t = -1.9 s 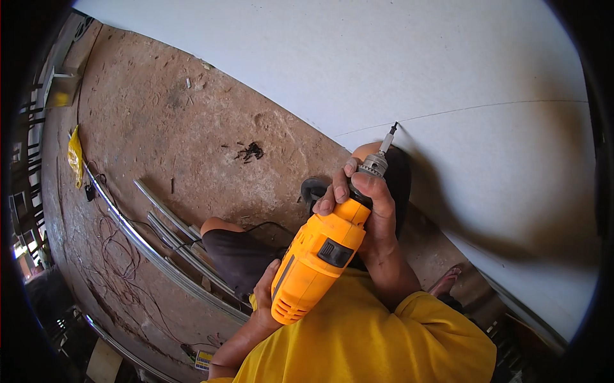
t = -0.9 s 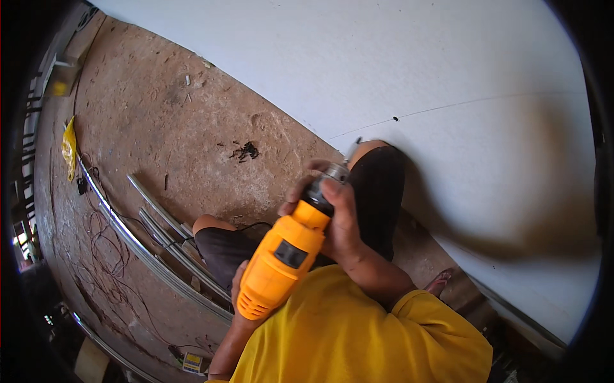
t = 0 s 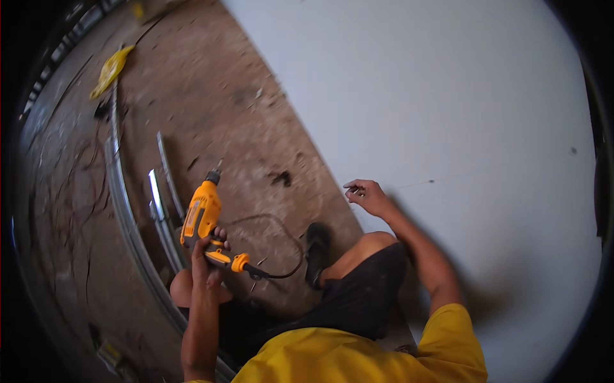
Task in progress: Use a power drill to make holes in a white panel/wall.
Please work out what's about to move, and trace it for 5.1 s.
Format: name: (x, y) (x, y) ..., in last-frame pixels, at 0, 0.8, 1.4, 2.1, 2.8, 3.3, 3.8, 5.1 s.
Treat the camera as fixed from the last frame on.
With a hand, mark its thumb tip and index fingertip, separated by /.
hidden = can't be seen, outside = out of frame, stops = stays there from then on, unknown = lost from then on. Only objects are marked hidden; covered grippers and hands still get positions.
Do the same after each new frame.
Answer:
orange power drill: (202, 213) (200, 251) (213, 244) (234, 325) hidden hidden hidden hidden
black screw: hidden (274, 186) (308, 168) (421, 132) hidden hidden hidden hidden
left hand: (208, 238)/(216, 229) (209, 279)/(214, 270) (221, 279)/(228, 271) (261, 365)/(267, 356) unknown
right hand: (349, 194)/(346, 187) (278, 187)/(279, 187) (300, 181)/(301, 174) (397, 297)/(392, 292) unknown

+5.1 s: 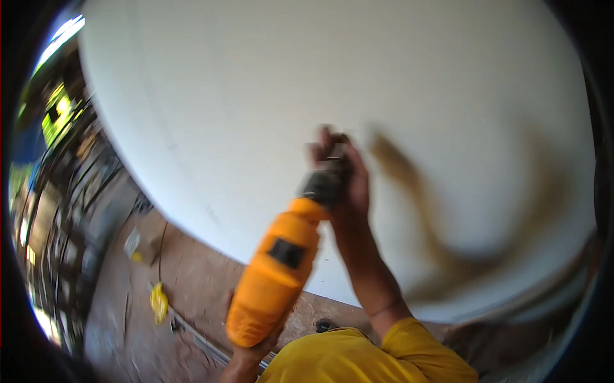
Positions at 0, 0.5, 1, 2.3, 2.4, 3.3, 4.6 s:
orange power drill: (281, 263) (295, 260) (310, 259) (271, 250) (269, 252) (271, 268) (255, 264)
black screw: hidden (338, 139) (345, 143) (325, 124) (324, 126) (320, 126) (313, 124)
left hand: (282, 320)/(253, 290) (288, 323)/(240, 288) (299, 317)/(262, 284) (257, 324)/(216, 286) (242, 321)/(221, 286) (212, 315)/(217, 302) (235, 327)/(191, 297)
right hand: (352, 142)/(342, 135) (344, 143)/(331, 142) (349, 146)/(340, 142) (331, 131)/(321, 124) (330, 132)/(320, 126) (326, 134)/(316, 124) (319, 133)/(310, 122)

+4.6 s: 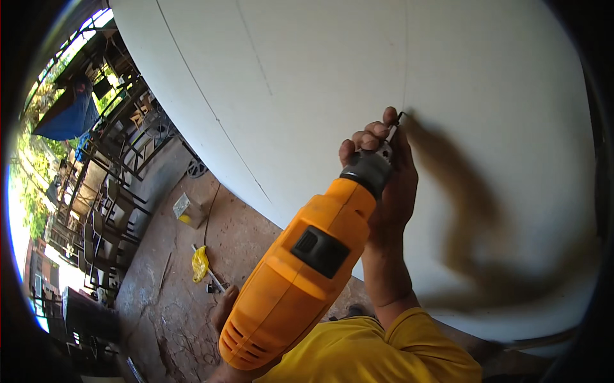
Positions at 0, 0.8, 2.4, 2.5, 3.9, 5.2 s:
orange power drill: (307, 268) (305, 272) (338, 244) (340, 246) (339, 279) (362, 268)
black screw: (400, 116) (397, 117) (415, 106) (415, 105) (405, 189) (419, 141)
left hand: (273, 331)/(231, 298) (291, 334)/(244, 299) (316, 322)/(261, 269) (320, 317)/(269, 265) (322, 325)/(292, 289) (339, 328)/(302, 281)
right hand: (406, 128)/(397, 113) (408, 127)/(390, 117) (422, 111)/(396, 102) (424, 112)/(398, 103) (408, 187)/(399, 184) (423, 144)/(408, 138)

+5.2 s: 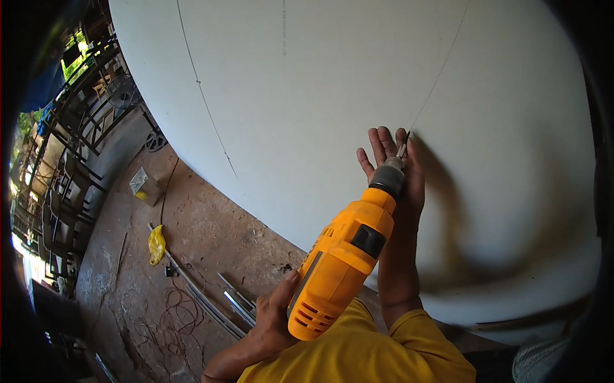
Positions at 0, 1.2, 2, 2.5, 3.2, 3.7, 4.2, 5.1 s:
orange power drill: (347, 257) (347, 260) (352, 256) (336, 276) (347, 273) (341, 279) (354, 267) (344, 283)
left hand: (324, 317)/(289, 273) (293, 320)/(286, 284) (275, 325)/(281, 290) (287, 343)/(277, 311) (291, 340)/(276, 311) (289, 339)/(268, 315) (299, 335)/(279, 311) (274, 330)/(259, 311)
right hand: (412, 140)/(397, 132) (413, 139)/(395, 126) (417, 149)/(402, 131) (423, 165)/(384, 128) (400, 184)/(386, 170) (400, 185)/(390, 166) (403, 180)/(391, 164) (406, 180)/(393, 158)

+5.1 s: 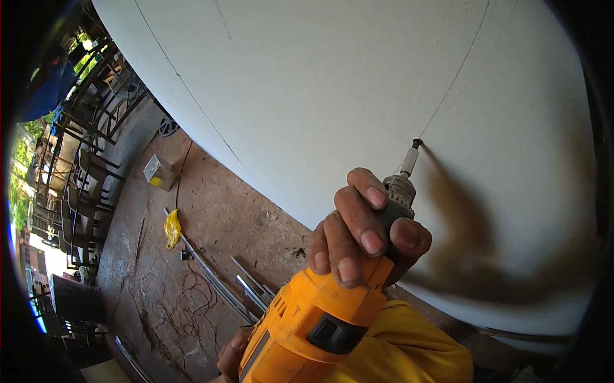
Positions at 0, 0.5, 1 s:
orange power drill: (317, 323) (323, 310) (323, 302)
left hand: (255, 342)/(247, 318) (266, 352)/(249, 323) (298, 357)/(262, 304)
right hand: (401, 231)/(382, 199) (402, 220)/(380, 189) (419, 198)/(379, 177)

